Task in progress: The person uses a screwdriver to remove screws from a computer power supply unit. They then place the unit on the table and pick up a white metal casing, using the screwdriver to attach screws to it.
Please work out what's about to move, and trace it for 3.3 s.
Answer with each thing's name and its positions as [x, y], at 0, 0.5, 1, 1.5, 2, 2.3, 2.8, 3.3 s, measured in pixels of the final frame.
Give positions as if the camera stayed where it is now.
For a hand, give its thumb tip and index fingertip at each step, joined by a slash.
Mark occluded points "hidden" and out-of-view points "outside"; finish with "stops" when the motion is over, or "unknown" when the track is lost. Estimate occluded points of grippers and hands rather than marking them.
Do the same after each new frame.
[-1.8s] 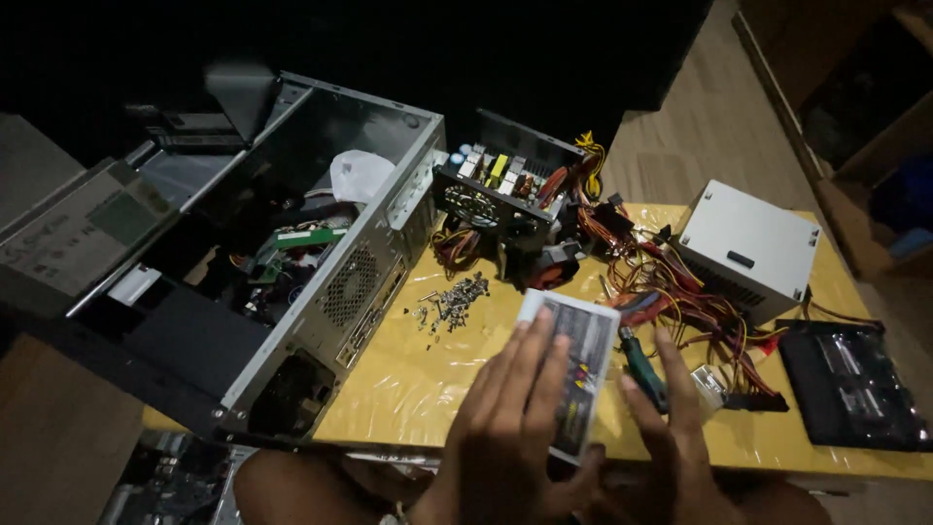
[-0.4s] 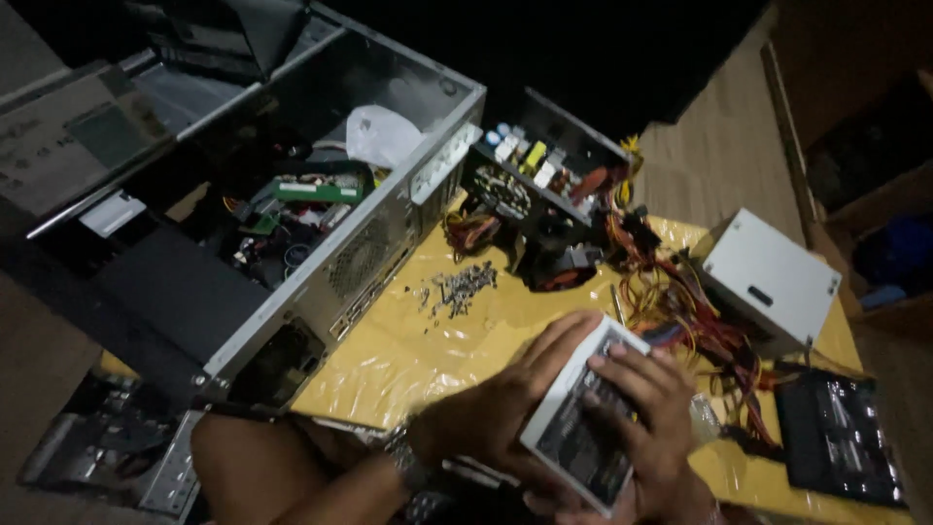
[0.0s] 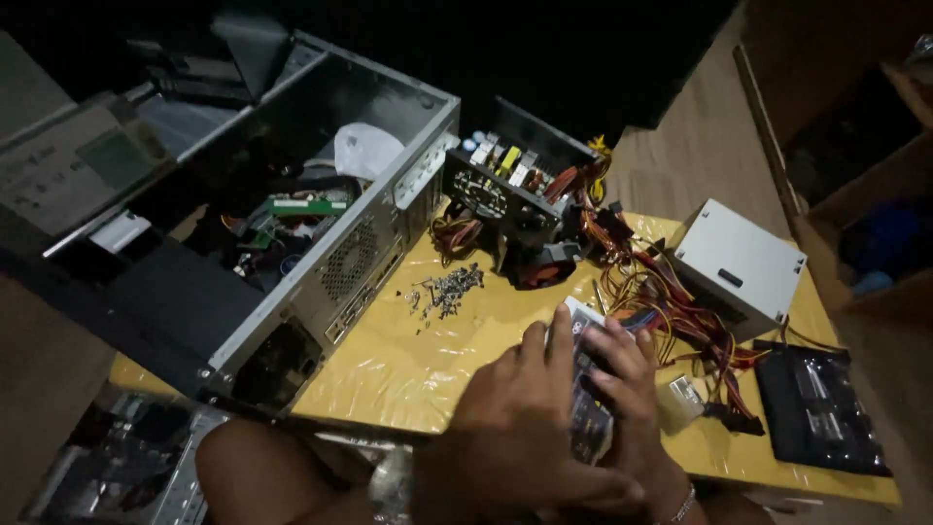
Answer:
white metal power supply unit: [589, 386] [539, 388] [608, 414] [632, 421] [617, 410] [627, 413] [559, 419] [547, 423]
left hand: [637, 465]/[565, 301] [496, 385]/[454, 303] [562, 444]/[523, 347] [604, 453]/[579, 325] [590, 409]/[583, 338] [593, 423]/[593, 340] [610, 352]/[604, 343] [610, 346]/[566, 345]
right hand: [607, 459]/[599, 377] [629, 430]/[605, 404] [644, 455]/[671, 364] [644, 488]/[653, 380] [602, 475]/[659, 410] [605, 468]/[658, 405] [623, 468]/[642, 407] [585, 498]/[633, 418]

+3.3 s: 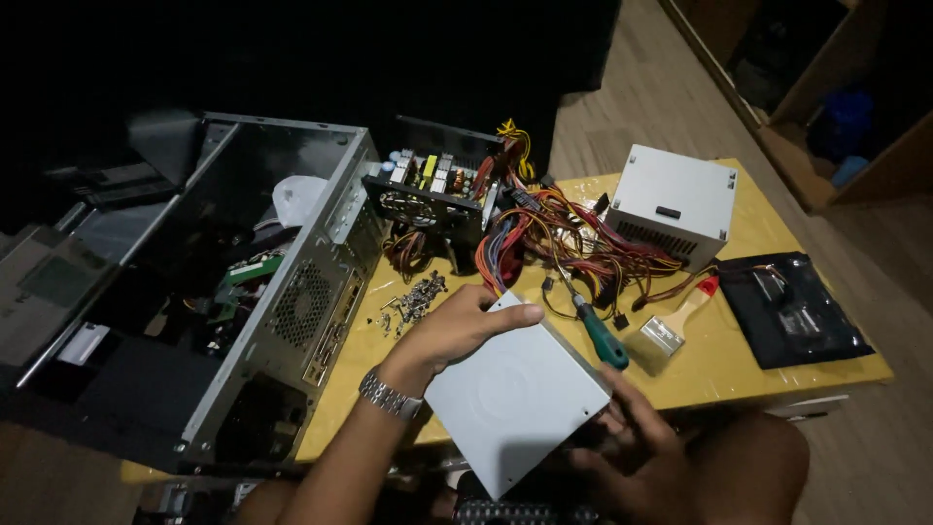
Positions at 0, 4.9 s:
white metal power supply unit: [516, 397] [540, 334]
left hand: [545, 309]/[509, 321] [479, 393]/[472, 388]

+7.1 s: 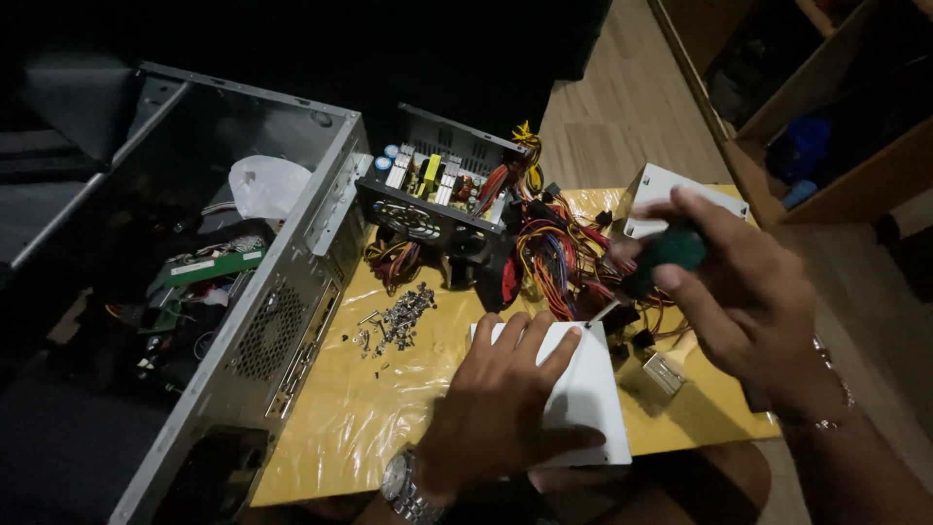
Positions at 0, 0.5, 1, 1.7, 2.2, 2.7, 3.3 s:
green-handled screwdriver: [653, 265] [672, 270] [647, 253] [666, 262] [674, 262] [663, 261] [648, 257]
small dark screw: [588, 325] [593, 340] hidden hidden hidden [624, 358] [619, 352]
left hand: [605, 449]/[574, 330] [607, 451]/[577, 335] [648, 304]/[625, 262] [654, 308]/[645, 245] [644, 297]/[649, 271] [639, 301]/[641, 261] [634, 289]/[643, 271]

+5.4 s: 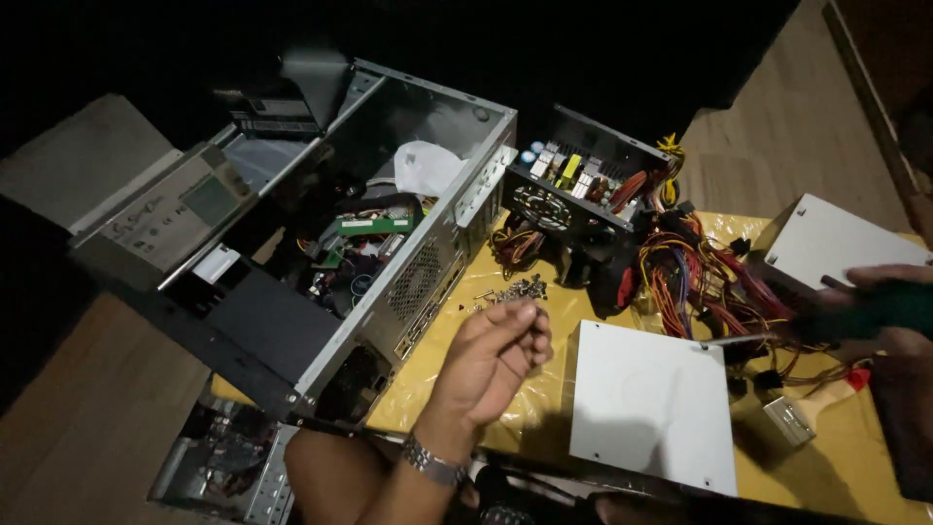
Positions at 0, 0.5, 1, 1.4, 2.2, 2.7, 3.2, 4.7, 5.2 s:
green-handled screwdriver: hidden [795, 403] [800, 411] [802, 408] [735, 428] [729, 425] [650, 444] [673, 403] [671, 408]
small dark screw: [534, 303] [586, 351] [592, 359] [599, 381] [592, 442] [589, 440] hidden hidden hidden
left hand: [530, 317]/[537, 317] [578, 353]/[586, 352] [589, 364]/[600, 361] [600, 388]/[611, 382] [573, 462]/[585, 416] [571, 457]/[580, 416] [625, 471]/[624, 406] [634, 436]/[664, 388] [621, 430]/[649, 389]

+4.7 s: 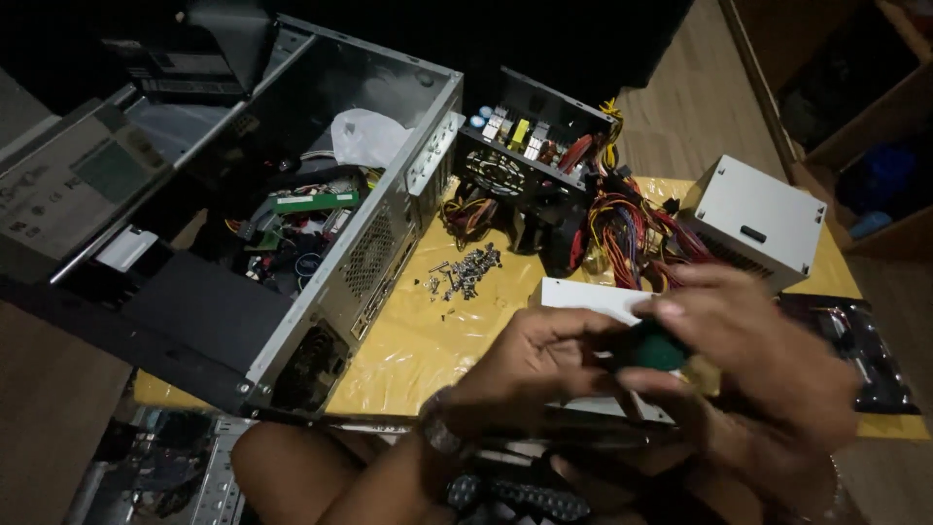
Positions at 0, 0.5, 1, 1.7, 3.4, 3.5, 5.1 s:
green-handled screwdriver: [647, 347] [650, 351] [624, 341] [626, 358] hidden hidden hidden
left hand: [612, 384]/[632, 336] [603, 378]/[621, 338] [604, 389]/[608, 342] [610, 401]/[619, 356] [442, 310]/[437, 295] [446, 308]/[441, 294] [530, 339]/[532, 343]
right hand: [625, 387]/[657, 313] [607, 393]/[626, 357] [635, 373]/[635, 284] [626, 318]/[606, 273] unknown

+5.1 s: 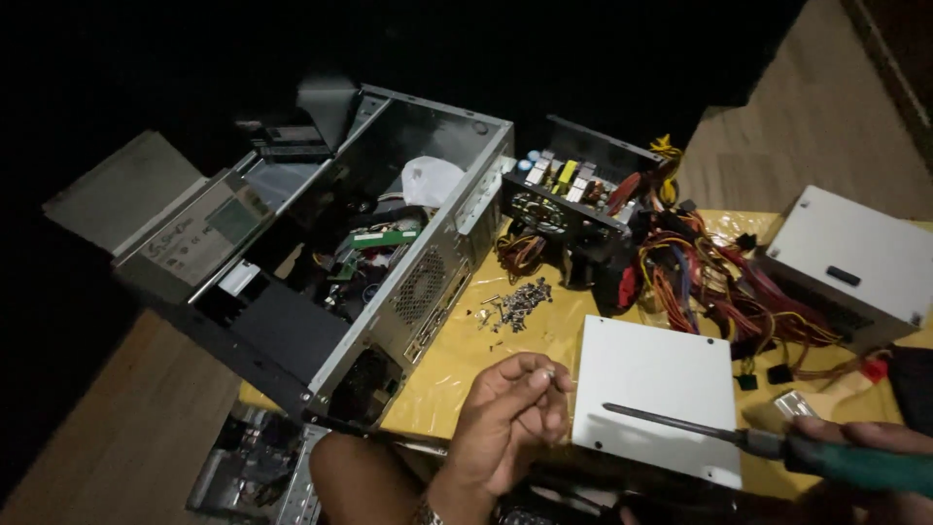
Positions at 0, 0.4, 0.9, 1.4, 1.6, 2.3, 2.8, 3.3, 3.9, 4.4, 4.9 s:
green-handled screwdriver: hidden [806, 469] [821, 482] [890, 497] outside [880, 489] [813, 445] [832, 446] [826, 448] [820, 436] [827, 454]
small dark screw: [553, 372] [605, 413] [630, 431] [666, 436] [711, 469] [701, 467] hidden hidden hidden hidden hidden
left hand: [551, 376]/[552, 380] [599, 416]/[599, 416] [626, 433]/[629, 430] [664, 464]/[650, 425] [701, 489]/[689, 447] [693, 481]/[691, 451] [789, 482]/[805, 433] [785, 474]/[790, 424] [786, 459]/[788, 428] [794, 466]/[798, 416] [805, 482]/[813, 436]

